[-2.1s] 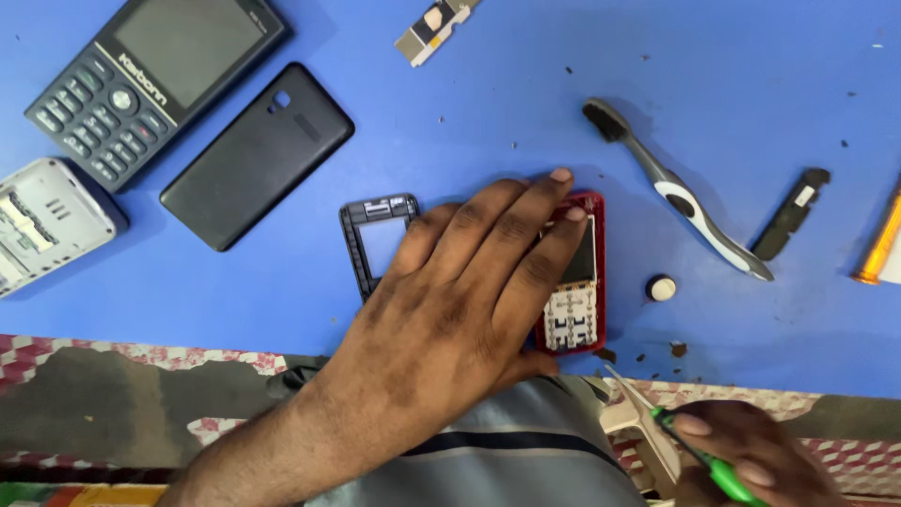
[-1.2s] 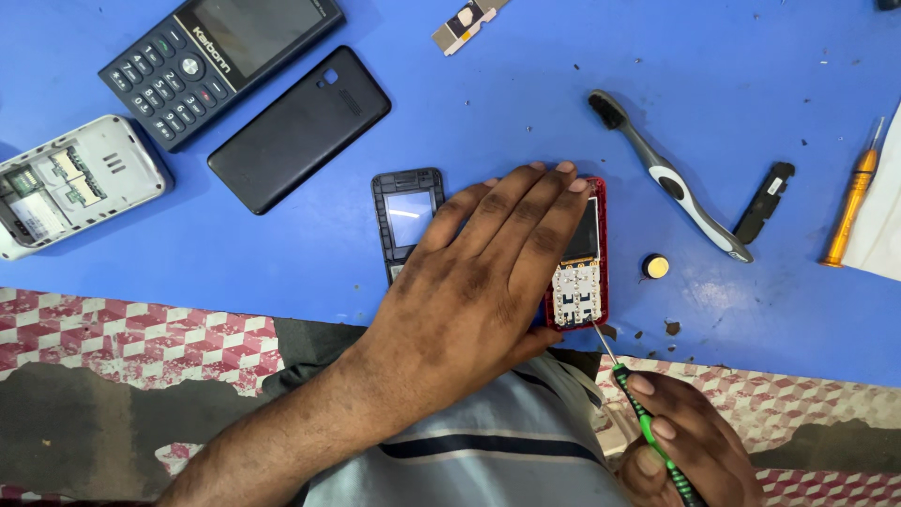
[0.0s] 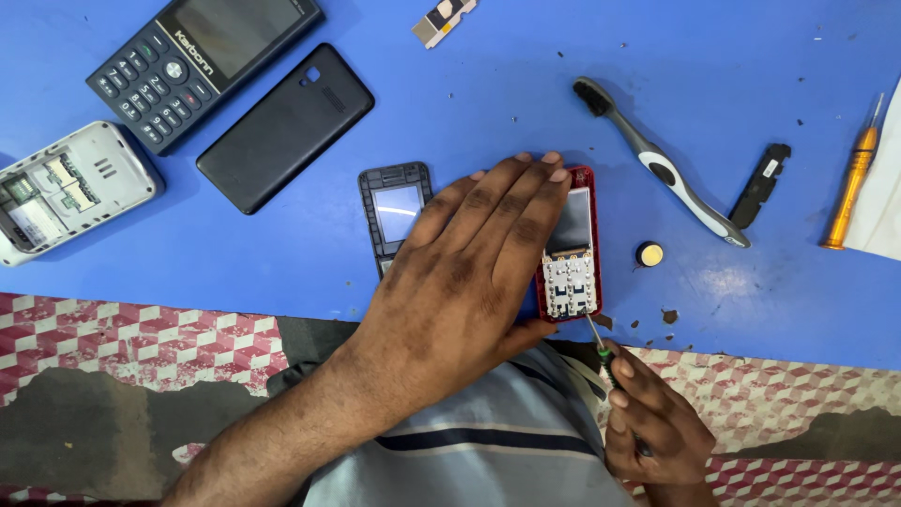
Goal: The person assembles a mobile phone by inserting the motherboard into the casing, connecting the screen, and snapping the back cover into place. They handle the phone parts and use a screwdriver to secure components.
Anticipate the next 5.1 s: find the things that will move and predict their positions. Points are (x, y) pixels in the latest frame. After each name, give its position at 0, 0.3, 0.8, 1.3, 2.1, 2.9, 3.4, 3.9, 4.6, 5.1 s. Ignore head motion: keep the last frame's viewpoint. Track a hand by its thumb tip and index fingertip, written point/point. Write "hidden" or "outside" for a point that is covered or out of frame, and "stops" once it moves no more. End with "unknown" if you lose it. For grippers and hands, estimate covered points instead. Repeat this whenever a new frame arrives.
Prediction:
green and black screwdriver: (614, 375) (626, 379) (650, 372) (647, 372) (653, 367) (707, 351) (719, 290) (645, 347) (600, 340) (609, 342)
red phone housing: (573, 245) (571, 245) (575, 245) (574, 230) (575, 183) (524, 194) (514, 226) (545, 341) stops
phone motherboard with screen: (567, 253) (566, 252) (568, 252) (559, 252) (550, 206) (557, 292) (562, 359) (569, 284) (590, 266) (594, 295)
left hand: (554, 341)/(553, 181) (552, 342)/(554, 180) (556, 345)/(557, 182) (576, 326)/(595, 257) (590, 306)/(550, 304) (602, 314)/(602, 315) (571, 359)/(583, 357) (566, 262)/(603, 268) (615, 230)/(623, 227) (605, 258)/(607, 260)
right hand: (619, 397)/(620, 385) (633, 402)/(634, 385) (672, 396)/(659, 373) (671, 391)/(658, 364) (670, 381)/(657, 364) (748, 369)/(729, 351) (807, 301)/(764, 277) (709, 359)/(683, 318) (635, 351)/(644, 323) (625, 351)/(638, 323)

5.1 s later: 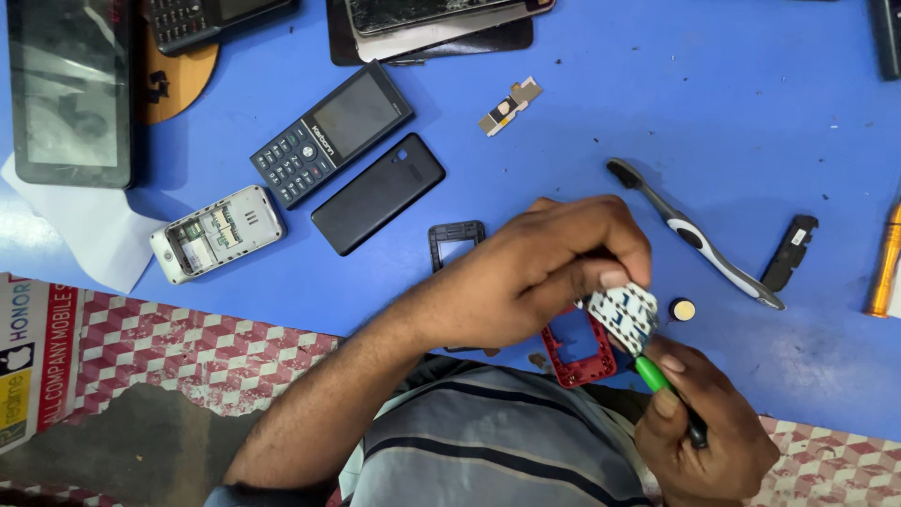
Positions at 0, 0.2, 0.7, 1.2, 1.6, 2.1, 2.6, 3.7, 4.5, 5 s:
green and black screwdriver: (645, 368) (634, 350) (624, 346) (629, 350) (625, 341) (621, 331) (662, 319) (686, 256) (671, 249) (671, 249)
phone motherboard with screen: (617, 306) (602, 268) (628, 274) (630, 249) (639, 255) (649, 272) (545, 200) (454, 296) (501, 326) (479, 317)
left hand: (625, 275)/(628, 278) (607, 231)/(614, 237) (645, 229)/(650, 238) (656, 208)/(663, 222) (664, 217)/(669, 233) (675, 233)/(680, 246) (558, 141)/(578, 172) (449, 290)/(454, 272) (494, 270)/(485, 240) (419, 337)/(424, 250)
right hand: (660, 376)/(673, 351) (650, 368)/(662, 340) (639, 358)/(656, 332) (652, 359)/(667, 336) (640, 351)/(654, 329) (627, 338)/(641, 317) (702, 346)/(707, 322) (715, 284)/(719, 275) (542, 338)/(545, 304) (514, 364)/(531, 313)

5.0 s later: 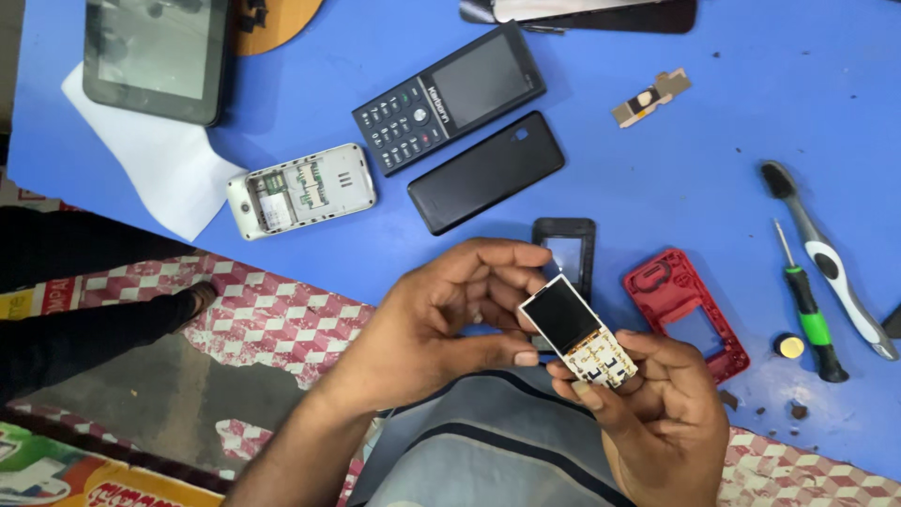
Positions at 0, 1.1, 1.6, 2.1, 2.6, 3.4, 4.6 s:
phone motherboard with screen: (580, 335) (559, 357) (570, 361) (555, 363) (588, 406) (603, 364) (592, 318)
left hand: (530, 351)/(545, 255) (552, 346)/(526, 222) (559, 392)/(556, 345) (553, 376)/(556, 352) (575, 417)/(577, 394) (585, 408)/(564, 299) (591, 405)/(573, 246)
right hand: (594, 387)/(621, 337) (563, 417)/(605, 371) (569, 420)/(618, 371) (556, 420)/(560, 396) (617, 417)/(638, 365) (630, 355)/(639, 343) (636, 294)/(635, 280)

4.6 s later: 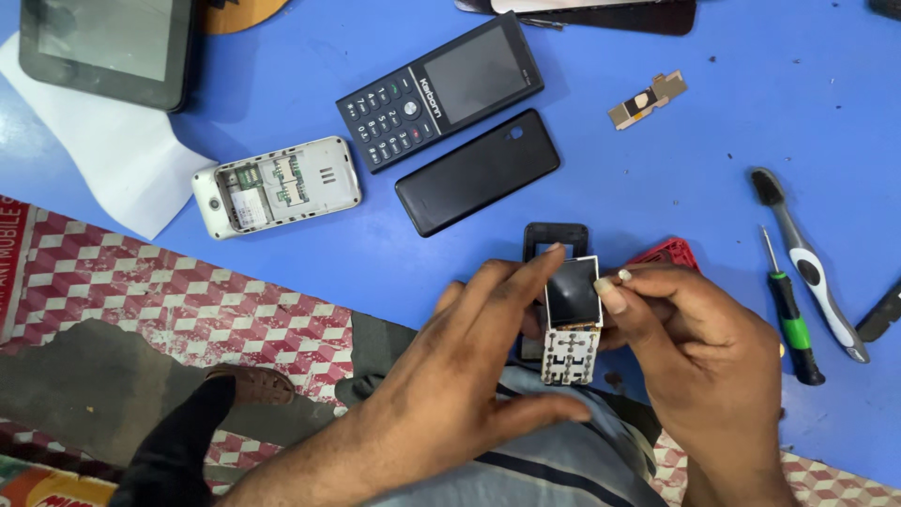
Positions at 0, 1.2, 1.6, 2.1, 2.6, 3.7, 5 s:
phone motherboard with screen: (572, 323) (559, 322) (566, 305) (567, 283) (568, 288) (573, 296) (586, 295)
left hand: (572, 412)/(554, 252) (536, 329)/(533, 281) (535, 301)/(534, 249) (547, 274)/(546, 213) (548, 271)/(546, 214) (563, 289)/(550, 226) (535, 283)/(534, 216)
right hand: (614, 297)/(613, 282) (579, 361)/(610, 308) (719, 383)/(753, 350) outside outside/(887, 371) (849, 377)/(808, 353) (616, 347)/(625, 323)

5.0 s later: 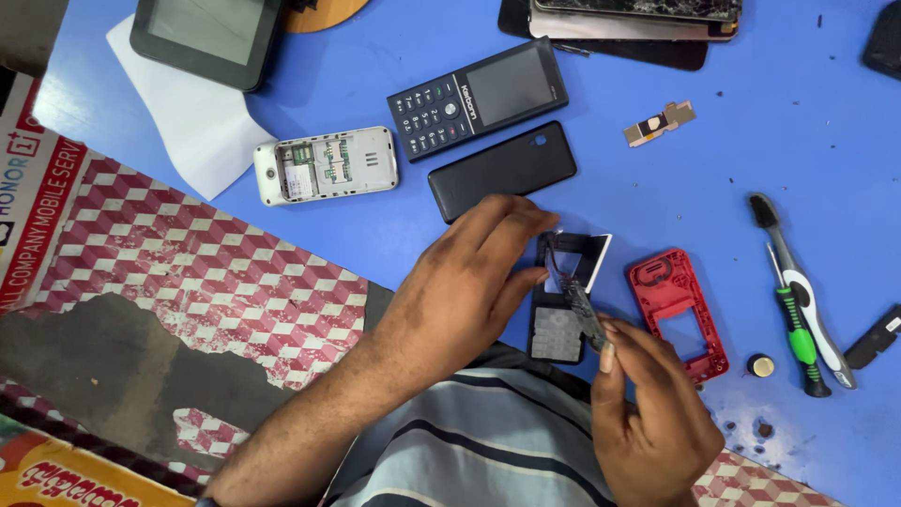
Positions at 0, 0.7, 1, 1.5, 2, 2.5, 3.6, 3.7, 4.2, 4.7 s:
phone motherboard with screen: (586, 293) (582, 295) (562, 306) (562, 297) (564, 299) (569, 298) (574, 294) (574, 299) (573, 308) (592, 313)
black phone front casing with keypad: (562, 297) (562, 297) (562, 297) (562, 297) (566, 306) (571, 305) (583, 298) (582, 302) (583, 307) (597, 318)
left hand: (542, 276)/(547, 217) (557, 324)/(566, 283) (551, 309)/(552, 278) (567, 307)/(550, 226) (573, 307)/(546, 226) (568, 306)/(538, 227) (527, 368)/(517, 326) (528, 365)/(518, 322) (530, 366)/(525, 316) (551, 322)/(565, 275)
right hand: (608, 347)/(617, 325) (646, 362)/(621, 336) (590, 369)/(582, 346) (584, 351)/(608, 306) (555, 367)/(591, 307) (555, 359)/(585, 315) (546, 366)/(577, 310) (545, 367)/(572, 319) (557, 366)/(575, 339) (611, 380)/(625, 353)

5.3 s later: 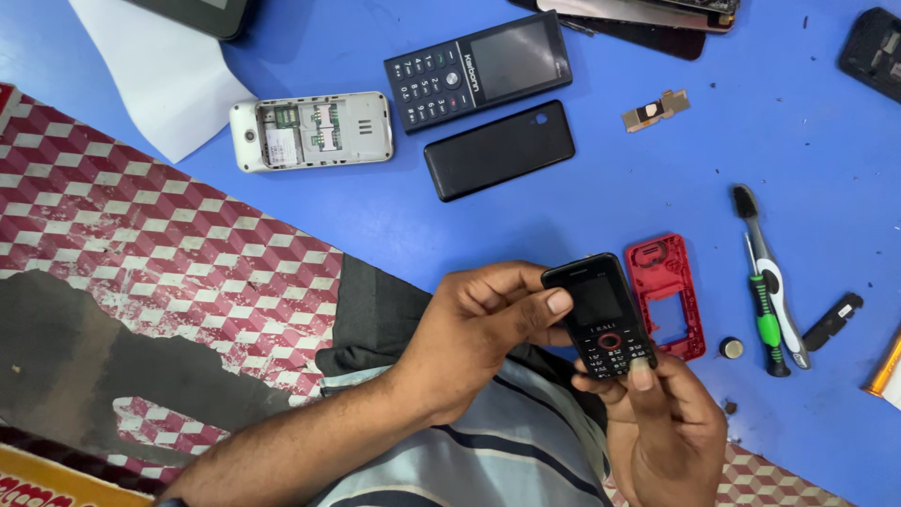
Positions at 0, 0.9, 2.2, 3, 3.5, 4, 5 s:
phone motherboard with screen: (600, 310) (614, 340) (620, 331) (624, 309) (604, 414) (606, 354) (607, 348)
black phone front casing with keypad: (600, 318) (613, 348) (618, 343) (621, 319) (594, 420) (609, 343) (607, 337)
left hand: (554, 294)/(575, 299) (599, 324)/(598, 312) (613, 301)/(600, 299) (604, 285)/(605, 276) (578, 384)/(570, 395) (537, 317)/(576, 308) (579, 338)/(578, 322)
right hand: (643, 369)/(621, 343) (633, 370)/(625, 343) (636, 365)/(629, 333) (640, 364)/(622, 336) (615, 440)/(631, 433) (626, 397)/(645, 389) (626, 359)/(651, 323)

